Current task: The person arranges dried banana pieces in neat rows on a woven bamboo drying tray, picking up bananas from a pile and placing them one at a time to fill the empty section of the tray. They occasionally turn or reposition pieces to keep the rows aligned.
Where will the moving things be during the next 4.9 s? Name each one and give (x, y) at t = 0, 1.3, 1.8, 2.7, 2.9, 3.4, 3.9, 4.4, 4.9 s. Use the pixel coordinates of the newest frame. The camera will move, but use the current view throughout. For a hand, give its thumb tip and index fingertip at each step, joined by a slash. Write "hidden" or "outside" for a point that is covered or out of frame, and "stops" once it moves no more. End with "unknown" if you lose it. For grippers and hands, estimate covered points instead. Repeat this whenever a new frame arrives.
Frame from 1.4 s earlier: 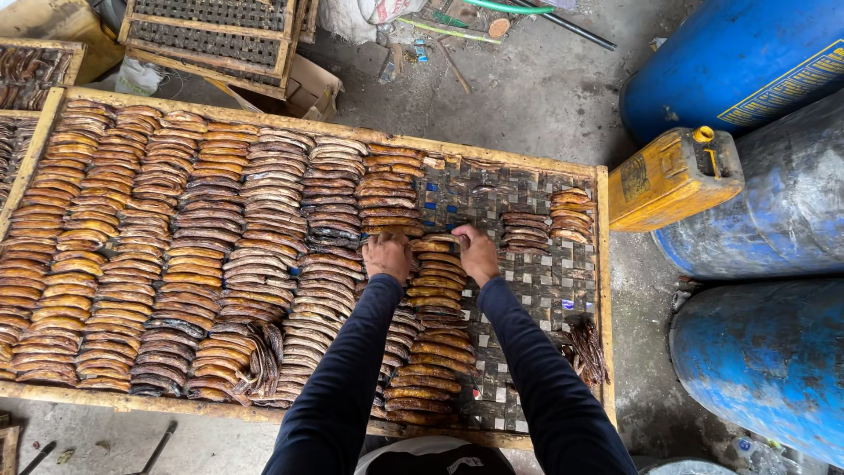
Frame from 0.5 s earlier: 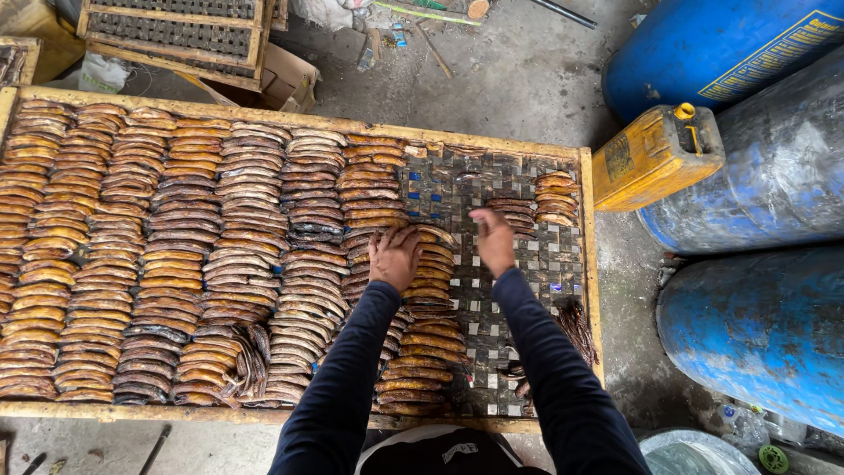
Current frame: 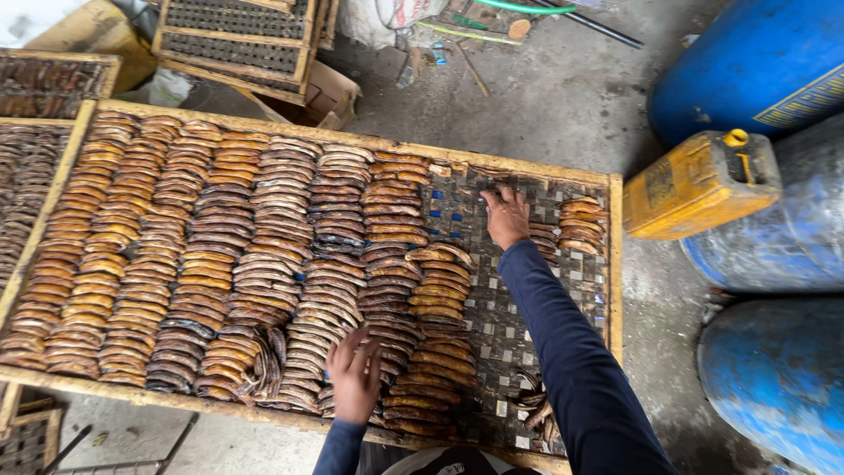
small pale banana scrap: (491, 193) (450, 261) (460, 266) stops
bunch of golden dried banana slices: (583, 214) (583, 214) (583, 214) (575, 221) (576, 219) (577, 218) (578, 219) (575, 219) (434, 219)
left hand: (379, 352)/(377, 341) (326, 425)/(324, 415) (312, 438)/(308, 429) (296, 447)/(293, 452) (304, 447)/(302, 446) (309, 451)/(306, 446) (310, 447)/(308, 442) (312, 451)/(311, 444) (306, 447)/(304, 439)
right hand: (489, 201)/(483, 184) (455, 259)/(454, 253) (464, 250)/(462, 248) (589, 218)/(583, 191) (586, 224)/(588, 199) (578, 222)/(594, 197) (575, 222)/(597, 203) (586, 196)/(589, 192) (448, 209)/(447, 205)

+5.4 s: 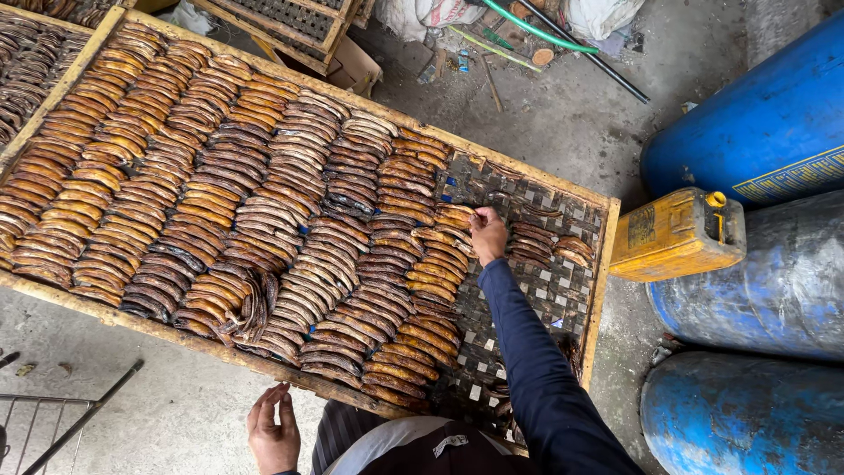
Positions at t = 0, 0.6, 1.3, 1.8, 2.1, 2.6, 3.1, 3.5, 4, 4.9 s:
bunch of orange-brown dried banana slices: (572, 251) (572, 251) (574, 250) (573, 248) (575, 248) (577, 237) (442, 190) (452, 194) stops
right hand: (467, 203)/(471, 200) (526, 216)/(529, 205) (575, 256)/(594, 241) (572, 256)/(594, 244) (585, 240)/(583, 244) (593, 221)/(600, 225) (449, 173)/(454, 175) (462, 179)/(471, 182) (516, 197)/(516, 192) (528, 249)/(551, 235)

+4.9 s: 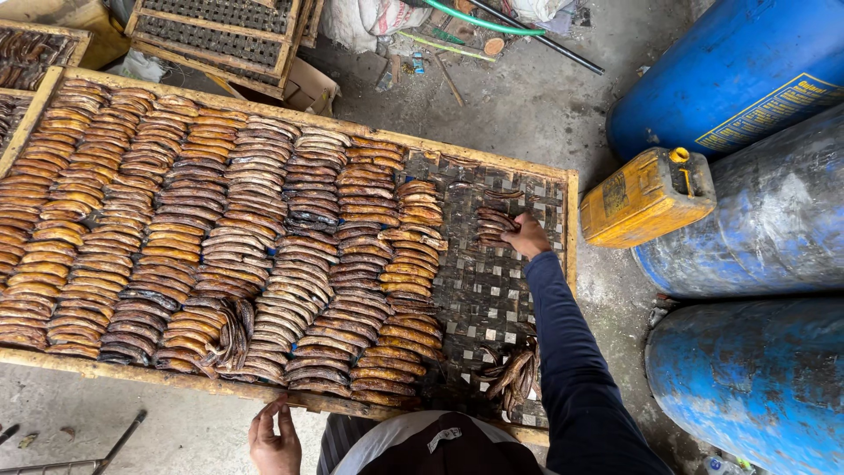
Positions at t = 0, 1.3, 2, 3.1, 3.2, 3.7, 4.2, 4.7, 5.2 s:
bunch of dark brown dried banana slices: (494, 219) (497, 203) (405, 175) (411, 175) stops
thin brown dried banana strip: (462, 162) (462, 162) hidden hidden hidden (462, 159) (447, 161) (410, 159) (410, 162)
left hand: (283, 402)/(281, 396) (280, 399)/(277, 393) (276, 393)/(274, 389) (274, 387)/(270, 388) (275, 388)/(272, 386) (274, 384)/(271, 384) stops
right hand: (493, 231)/(514, 213) (498, 194)/(509, 191) (404, 153)/(413, 151) (427, 155)/(431, 155) (430, 155)/(435, 157) (474, 166)/(473, 141) (458, 162)/(456, 148) (417, 156)/(413, 151) (471, 170)/(463, 158)

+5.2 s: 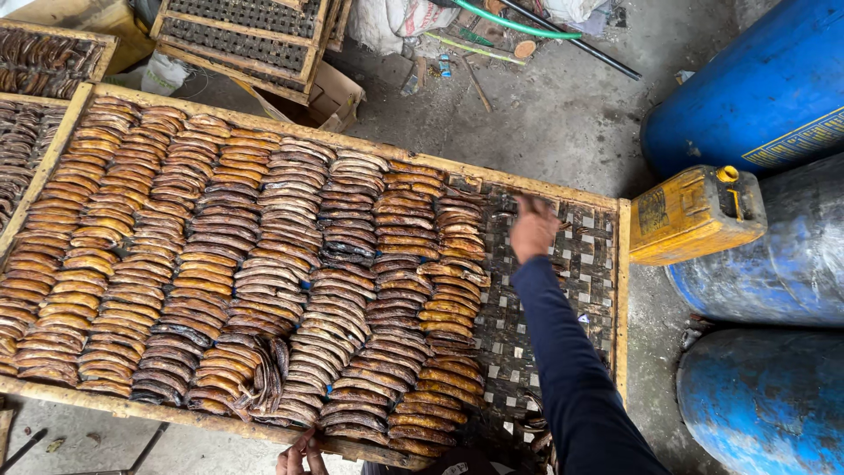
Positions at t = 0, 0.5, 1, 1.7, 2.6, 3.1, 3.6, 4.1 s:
narrow orange-brown dried banana strip: (537, 217) (524, 207) (452, 181) (480, 183) (458, 188) (467, 193) stops
right hand: (523, 205)/(514, 190) (519, 202)/(526, 197) (458, 177)/(444, 170) (481, 191)/(491, 190) (467, 177)/(467, 173) (496, 193)/(493, 188) (543, 286)/(551, 267) (544, 298)/(555, 285)

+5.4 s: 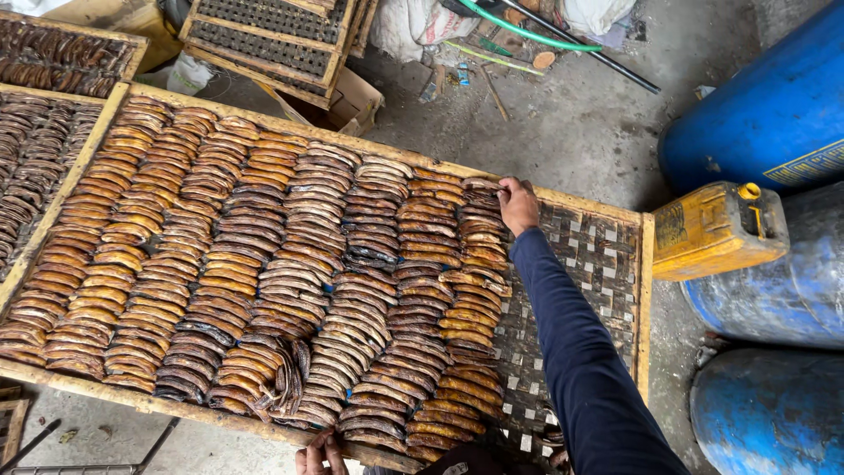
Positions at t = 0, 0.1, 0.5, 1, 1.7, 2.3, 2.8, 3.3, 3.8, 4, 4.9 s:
left hand: (328, 428)/(328, 422) (328, 428)/(328, 422) (327, 428)/(327, 422) (327, 427)/(327, 420) (327, 425)/(328, 421) (326, 426)/(327, 423) (327, 429)/(329, 425) (326, 425)/(327, 422) (325, 434)/(323, 430) (322, 451)/(320, 445) outside
right hand: (497, 182)/(499, 173) (504, 181)/(504, 174) (494, 200)/(484, 176) (491, 197)/(492, 189) (527, 185)/(526, 182) (488, 198)/(485, 188) (472, 191)/(469, 181) (492, 194)/(479, 174) (575, 218)/(571, 213) (631, 311)/(626, 303) (602, 466)/(603, 456)

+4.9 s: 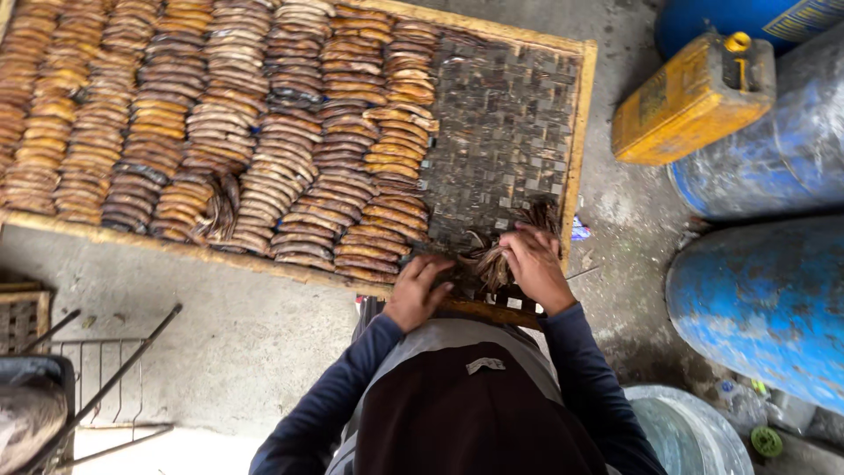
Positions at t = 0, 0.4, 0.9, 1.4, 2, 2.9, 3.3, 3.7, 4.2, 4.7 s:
brown dried banana slice: (485, 259) (440, 289) (432, 295) stops
dark brown dried banana slice: hidden hidden hidden (483, 245) (475, 244) (427, 276) (434, 279) stops
tan dried banana slice: hidden hidden hidden hidden hidden hidden (474, 257) (480, 246) (438, 253) (434, 269)
left hand: (450, 285)/(448, 260) (435, 289)/(433, 266) (414, 289)/(415, 275) (376, 280)/(379, 272) (441, 272)/(444, 265) (410, 274)/(407, 265) (403, 271)/(399, 256) (415, 259)/(412, 246) (420, 256)/(422, 242) (410, 265)/(411, 259)
right hand: (501, 253)/(502, 245) (454, 283)/(455, 273) (449, 296)/(451, 285) (493, 259)/(492, 246) (479, 255)/(481, 241) (452, 287)/(445, 278) (482, 248)/(478, 244) (475, 226)/(473, 216) (457, 256)/(457, 252) (458, 273)/(459, 272)

